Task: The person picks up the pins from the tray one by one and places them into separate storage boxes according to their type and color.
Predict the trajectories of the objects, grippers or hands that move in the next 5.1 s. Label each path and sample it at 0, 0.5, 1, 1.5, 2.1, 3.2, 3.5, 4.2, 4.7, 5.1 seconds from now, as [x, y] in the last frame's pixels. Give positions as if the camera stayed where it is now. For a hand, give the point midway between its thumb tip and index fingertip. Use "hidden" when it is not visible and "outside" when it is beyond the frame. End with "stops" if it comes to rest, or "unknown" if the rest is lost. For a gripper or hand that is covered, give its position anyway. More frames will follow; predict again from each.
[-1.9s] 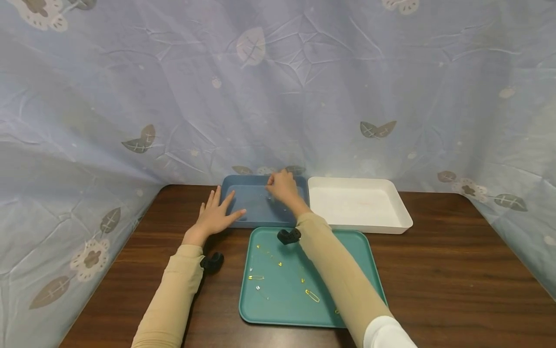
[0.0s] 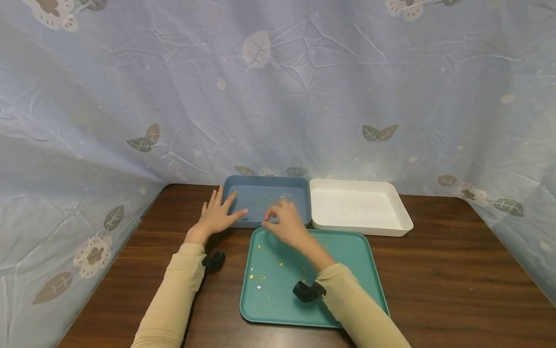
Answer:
silver safety pin: [253, 264] [253, 264] [253, 264] [253, 267] [256, 261] [254, 227] [253, 213] [252, 187] [252, 185] [250, 198]
right hand: [263, 224] [255, 246] [254, 259] [257, 263] [262, 263] [259, 227] [259, 215] [257, 191] [259, 188] [255, 186]

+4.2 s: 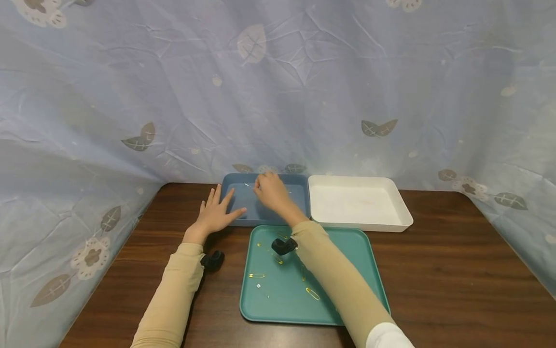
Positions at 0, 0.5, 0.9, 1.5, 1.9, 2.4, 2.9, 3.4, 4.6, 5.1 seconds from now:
silver safety pin: [250, 186] [249, 183] [248, 197] stops
right hand: [256, 189] [257, 186] [253, 184] [258, 185] [264, 188] [273, 196] [276, 212] [278, 232] [265, 283] [267, 290]

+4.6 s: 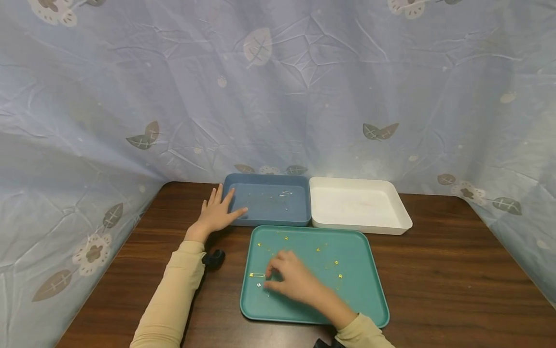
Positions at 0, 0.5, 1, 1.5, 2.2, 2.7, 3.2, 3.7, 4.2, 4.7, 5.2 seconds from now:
silver safety pin: [262, 289] [262, 286] [264, 285] [264, 287] [266, 275] [266, 258] [268, 237] [268, 215] [264, 198] [264, 192] [265, 204]
right hand: [266, 282] [268, 289] [270, 285] [271, 284] [273, 272] [272, 255] [273, 232] [276, 210] [271, 197] [272, 191] [267, 189]

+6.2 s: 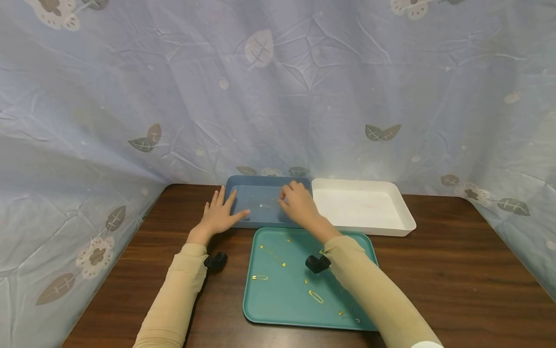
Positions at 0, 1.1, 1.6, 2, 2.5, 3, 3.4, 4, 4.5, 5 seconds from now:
silver safety pin: [351, 319] [351, 319] [351, 319] [351, 319] [351, 319] [351, 319] [352, 318] [340, 304] [330, 278] [319, 250]
right hand: [280, 201] [316, 236] [333, 259] [346, 286] [356, 317] [356, 319] [354, 318] [342, 303] [332, 277] [321, 250]

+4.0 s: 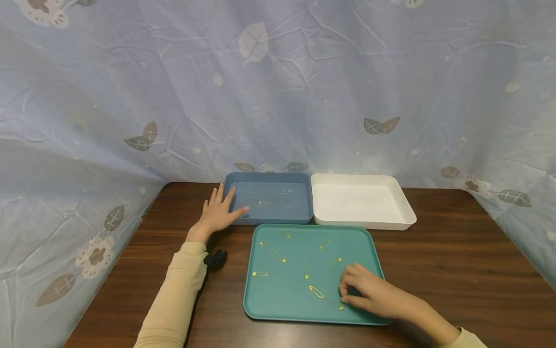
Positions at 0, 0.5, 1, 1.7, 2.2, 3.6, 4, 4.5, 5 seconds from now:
silver safety pin: [340, 300] [329, 274] [318, 246] [303, 211] [302, 195] [301, 201] stops
right hand: [341, 299] [331, 273] [320, 246] [304, 211] [303, 195] [338, 185] [362, 189] [384, 195] [388, 200]

